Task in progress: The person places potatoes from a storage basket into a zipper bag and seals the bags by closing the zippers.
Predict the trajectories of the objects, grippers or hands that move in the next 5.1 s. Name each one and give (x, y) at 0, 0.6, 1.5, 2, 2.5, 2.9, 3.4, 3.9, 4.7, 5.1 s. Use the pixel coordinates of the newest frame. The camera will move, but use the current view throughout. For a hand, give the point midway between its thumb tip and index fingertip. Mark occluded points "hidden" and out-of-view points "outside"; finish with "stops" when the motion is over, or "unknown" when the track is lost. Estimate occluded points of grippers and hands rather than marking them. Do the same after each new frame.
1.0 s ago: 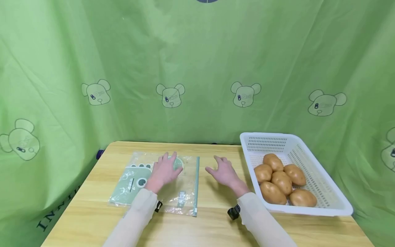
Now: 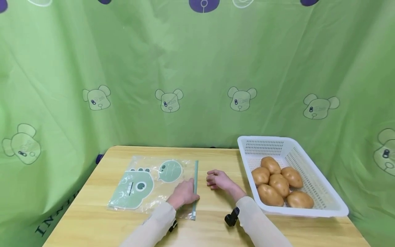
clear zipper bag with green print: (157, 187) (158, 186) (161, 183) (166, 179) (171, 176) (173, 174) (173, 173) (172, 173) stops
left hand: (206, 190) (201, 188) (197, 183) (190, 174) (189, 168) (189, 164) (178, 158) (168, 157) (178, 156) (182, 152)
right hand: (217, 173) (211, 175) (207, 174) (211, 172) (216, 165) (214, 162) (216, 160) (217, 158) (213, 157) (212, 157)

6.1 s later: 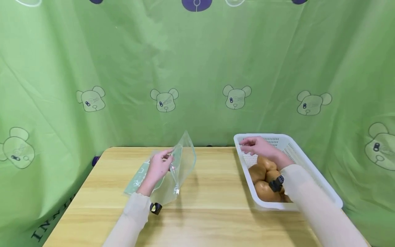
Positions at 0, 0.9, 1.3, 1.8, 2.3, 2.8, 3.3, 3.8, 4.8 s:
brown potato: (257, 173) (257, 173) (257, 173) (257, 175) (257, 174) (258, 171) (257, 162) (241, 158) (199, 162)
left hand: (184, 152) (185, 154) (185, 154) (185, 154) (185, 155) (186, 154) (187, 154) (187, 154) (192, 155)
right hand: (249, 146) (261, 166) (261, 169) (261, 171) (261, 173) (264, 169) (262, 160) (245, 158) (204, 160)

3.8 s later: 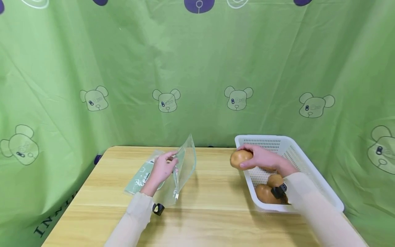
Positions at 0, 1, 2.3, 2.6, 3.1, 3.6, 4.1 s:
brown potato: (241, 159) (198, 162) (198, 164) (197, 164) (196, 165) (195, 166) (192, 167)
left hand: (188, 154) (192, 155) (195, 152) (195, 152) (193, 150) stops
right hand: (246, 159) (204, 160) (206, 159) (205, 158) (204, 160) stops

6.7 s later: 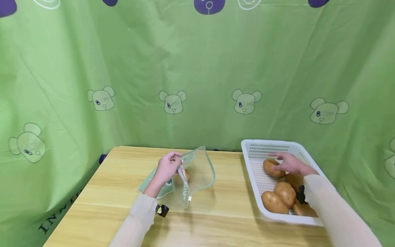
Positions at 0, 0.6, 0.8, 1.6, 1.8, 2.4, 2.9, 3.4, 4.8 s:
brown potato: (273, 168) (273, 168) (274, 168) (271, 169) (270, 170) (266, 168) (266, 165) (258, 161) (227, 166)
right hand: (278, 161) (277, 162) (277, 163) (275, 166) (275, 167) (273, 166) (273, 163) (264, 159) (235, 165)

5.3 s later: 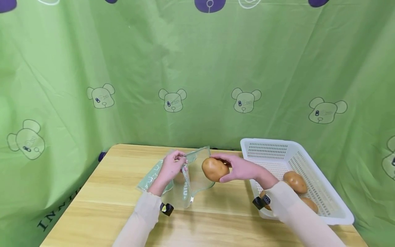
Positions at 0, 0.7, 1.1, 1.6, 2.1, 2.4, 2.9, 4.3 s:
brown potato: (215, 169) (212, 171) (210, 173) (208, 172) (204, 174) (203, 174) (194, 172) (194, 174)
right hand: (224, 167) (221, 169) (219, 170) (215, 169) (212, 171) (212, 171) (213, 168) (267, 166)

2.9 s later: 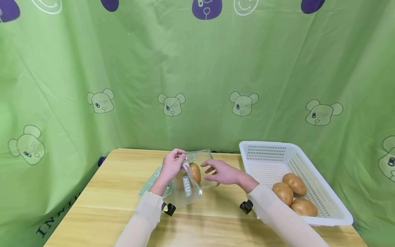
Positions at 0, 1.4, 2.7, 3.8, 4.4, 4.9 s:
right hand: (212, 170) (265, 167) (272, 187) (272, 199) stops

